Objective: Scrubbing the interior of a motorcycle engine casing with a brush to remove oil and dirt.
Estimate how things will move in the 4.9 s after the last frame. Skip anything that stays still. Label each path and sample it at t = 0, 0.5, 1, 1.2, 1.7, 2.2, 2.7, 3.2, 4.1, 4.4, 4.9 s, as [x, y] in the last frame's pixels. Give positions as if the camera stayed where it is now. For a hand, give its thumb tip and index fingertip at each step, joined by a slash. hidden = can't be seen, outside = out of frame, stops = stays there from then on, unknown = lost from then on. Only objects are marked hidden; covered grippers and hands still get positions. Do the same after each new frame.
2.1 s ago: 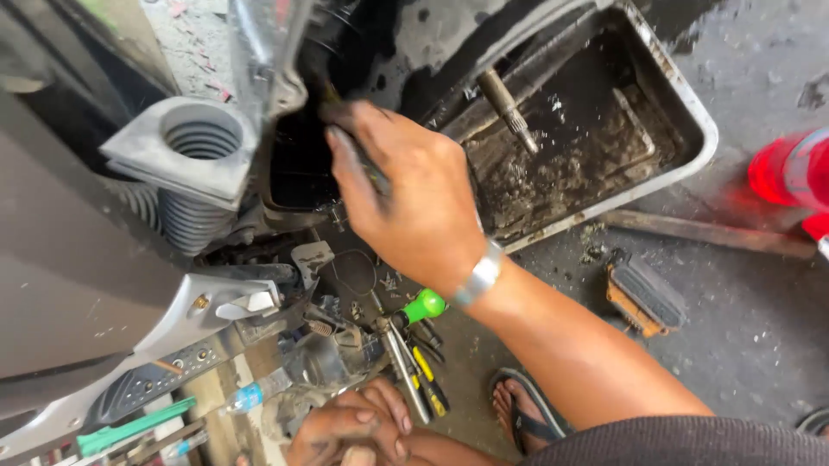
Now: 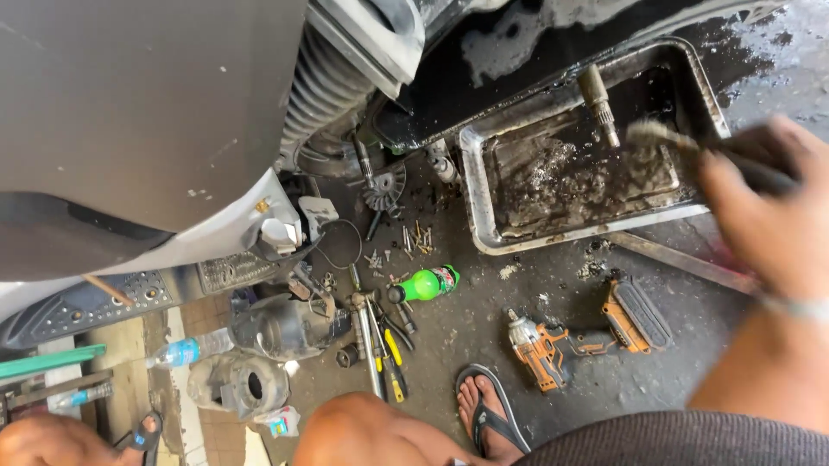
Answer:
wooden-handled paintbrush: [710, 155] [662, 111] [730, 185] [590, 81] [472, 92] [498, 83] [501, 81] [506, 79] [516, 68] [537, 64] [550, 39]
cigarette with orange filter: hidden [545, 390] [539, 394] [538, 400] [527, 417] [529, 430] [522, 439] [507, 435] [515, 442] [507, 446] [518, 447]
left hand: [517, 433]/[523, 463] [546, 398]/[544, 390] [542, 398]/[548, 382] [540, 405]/[550, 388] [531, 423]/[539, 402] [528, 437]/[540, 413] [526, 447]/[535, 421] [506, 445]/[515, 422] [513, 446]/[525, 428] [503, 450]/[516, 431] [514, 454]/[530, 431]
right hand: [702, 156]/[721, 166] [658, 120]/[652, 109] outside/[802, 191] [565, 80]/[557, 55] [448, 96]/[451, 65] [460, 93]/[460, 77] [471, 81]/[480, 82] [476, 74]/[477, 79] [488, 68]/[479, 52] [509, 43]/[499, 41] [503, 19]/[525, 60]

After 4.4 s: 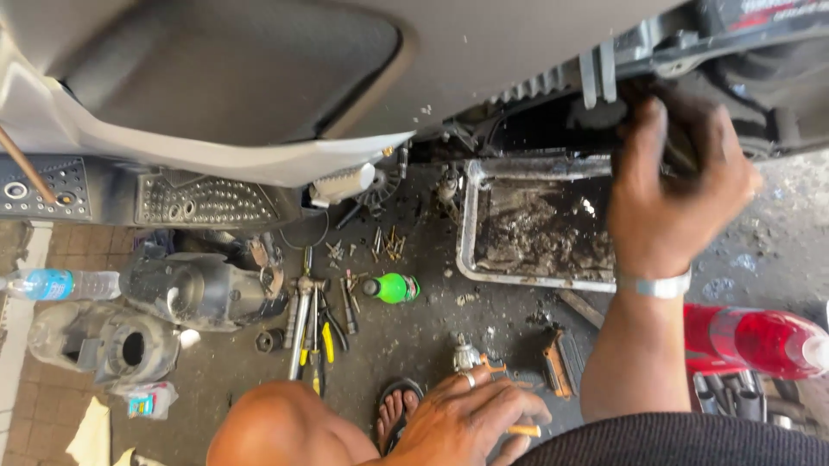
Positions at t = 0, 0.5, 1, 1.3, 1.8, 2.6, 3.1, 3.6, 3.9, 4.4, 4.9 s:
wooden-handled paintbrush: [674, 129] [672, 116] [685, 120] [705, 135] [758, 130] [721, 132] [692, 121] [686, 151] [665, 161] [725, 166] [725, 141]
left hand: [515, 434]/[535, 418] [523, 439]/[539, 422] [526, 444]/[550, 424] [517, 434]/[537, 405] [513, 432]/[530, 410] [522, 444]/[545, 418] [522, 445]/[544, 421] [526, 447]/[547, 424] [526, 451]/[546, 424] [524, 443]/[546, 417] [526, 442]/[548, 423]
right hand: [660, 106]/[650, 101] [643, 87]/[641, 123] [662, 86]/[639, 102] [684, 91]/[683, 105] [736, 96]/[791, 92] [699, 97]/[676, 111] [655, 88]/[656, 118] [697, 150]/[694, 149] [647, 159]/[638, 175] [742, 173]/[738, 173] [729, 140]/[723, 130]

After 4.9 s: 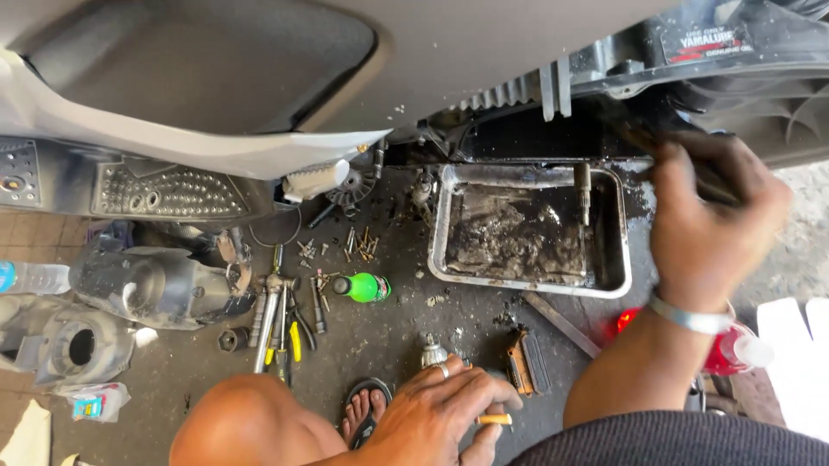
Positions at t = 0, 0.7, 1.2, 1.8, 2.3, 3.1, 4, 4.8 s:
wooden-handled paintbrush: [668, 150] [624, 239] [590, 235] [593, 177] [593, 152] [588, 144] [630, 148] [657, 164]
left hand: [487, 427]/[508, 410] [504, 427]/[524, 415] [502, 411]/[515, 394] [505, 427]/[518, 406] [498, 425]/[513, 408] [492, 422]/[508, 404] [488, 422]/[499, 400] [499, 430]/[512, 409]
right hand: [672, 149]/[668, 141] [626, 247]/[628, 241] [585, 230]/[581, 220] [600, 196]/[594, 181] [578, 162]/[592, 171] [575, 137]/[575, 135] [617, 131]/[608, 122] [661, 173]/[655, 169]

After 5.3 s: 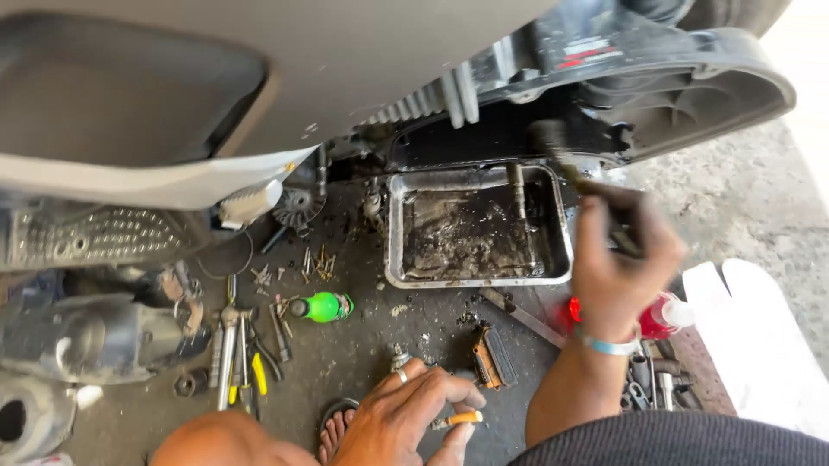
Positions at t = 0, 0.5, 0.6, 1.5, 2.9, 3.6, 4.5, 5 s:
wooden-handled paintbrush: [583, 188] [583, 128] [575, 130] [594, 144] [605, 144] [598, 136] [618, 132] [551, 149]
cigarette with orange filter: [461, 418] [464, 418] [469, 414] [479, 398] [460, 384] [470, 375] [462, 365] [471, 360]
left hand: [463, 421]/[470, 406] [459, 424]/[474, 405] [468, 419]/[476, 404] [482, 399]/[486, 388] [463, 387]/[458, 368] [472, 374]/[464, 360] [466, 364]/[453, 355] [474, 362]/[460, 348]
right hand: [598, 198]/[589, 194] [577, 133]/[572, 130] [572, 128]/[559, 127] [591, 121]/[592, 99] [631, 149]/[597, 121] [623, 154]/[595, 116] [651, 168]/[611, 129] [584, 175]/[547, 147]

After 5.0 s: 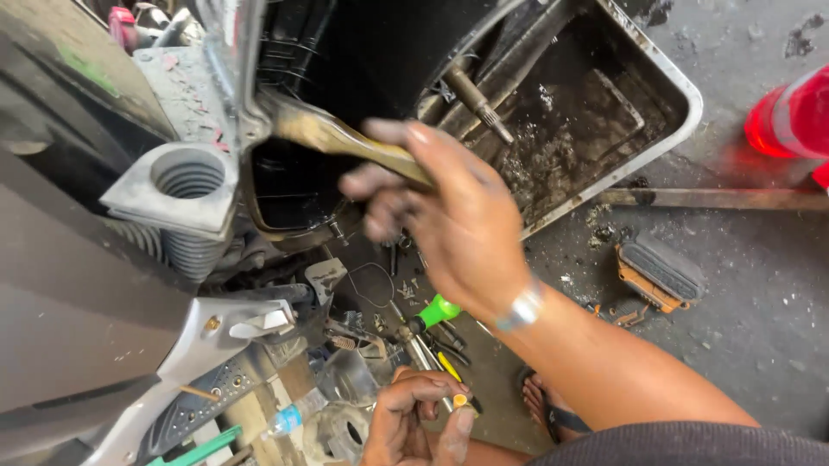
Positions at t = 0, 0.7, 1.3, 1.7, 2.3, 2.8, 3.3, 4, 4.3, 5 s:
wooden-handled paintbrush: [356, 145] [357, 173] [349, 185] [337, 130] [341, 82] [329, 105] [364, 85] [428, 86] [624, 123] [598, 117]
cigarette with orange filter: [460, 401] [442, 392] [421, 405] [431, 409] [429, 416] [430, 417] [440, 411] [443, 424] [451, 419] [484, 392]
left hand: [461, 404]/[444, 391] [443, 394]/[425, 382] [425, 409]/[406, 399] [430, 415]/[414, 400] [432, 425]/[413, 406] [432, 422]/[415, 411] [441, 415]/[426, 401] [444, 430]/[430, 410] [448, 421]/[448, 402] [497, 394]/[485, 377]
right hand: [417, 135]/[368, 131] [392, 155]/[353, 158] [397, 176]/[360, 167] [309, 112]/[298, 124] [299, 70]/[305, 101] [288, 103]/[302, 124] [342, 95]/[331, 54] [449, 91]/[434, 92] [644, 128]/[642, 125] [609, 124]/[613, 101]

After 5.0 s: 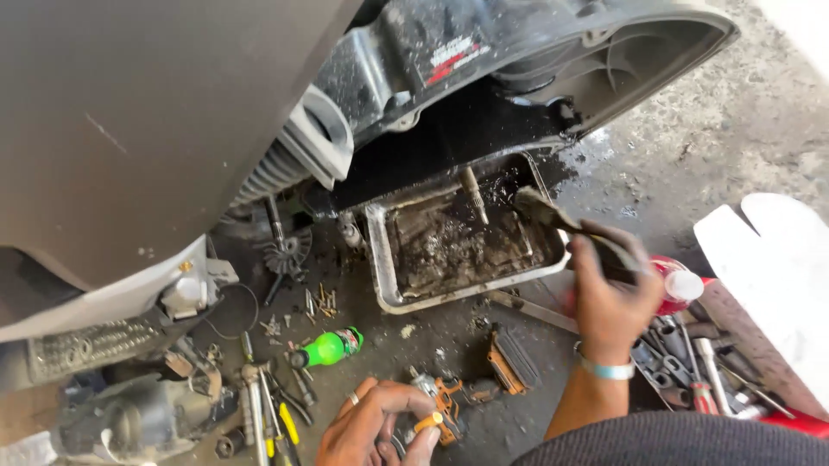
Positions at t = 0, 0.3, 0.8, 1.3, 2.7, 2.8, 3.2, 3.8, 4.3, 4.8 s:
wooden-handled paintbrush: [573, 230] [586, 158] [574, 148] [651, 109] [654, 152] [668, 154] [644, 176] [643, 171] [613, 216] [504, 218]
cigarette with orange filter: [427, 422] [436, 429] [445, 434] [444, 439] [442, 448] [441, 443] [448, 438] [455, 428] [457, 428] [418, 405]
left hand: [439, 424]/[431, 407] [450, 432]/[447, 410] [456, 434]/[452, 414] [447, 441]/[448, 419] [445, 455]/[449, 431] [444, 450]/[451, 420] [448, 441]/[451, 424] [464, 428]/[463, 404] [461, 429]/[457, 416] [422, 410]/[420, 394]
right hand: [579, 237]/[584, 225] [593, 169]/[599, 156] [575, 169]/[578, 150] [628, 92]/[619, 82] [675, 155]/[673, 142] [694, 160]/[685, 151] [673, 185]/[674, 180] [665, 183]/[662, 180] [639, 224]/[630, 227] [503, 221]/[501, 211]

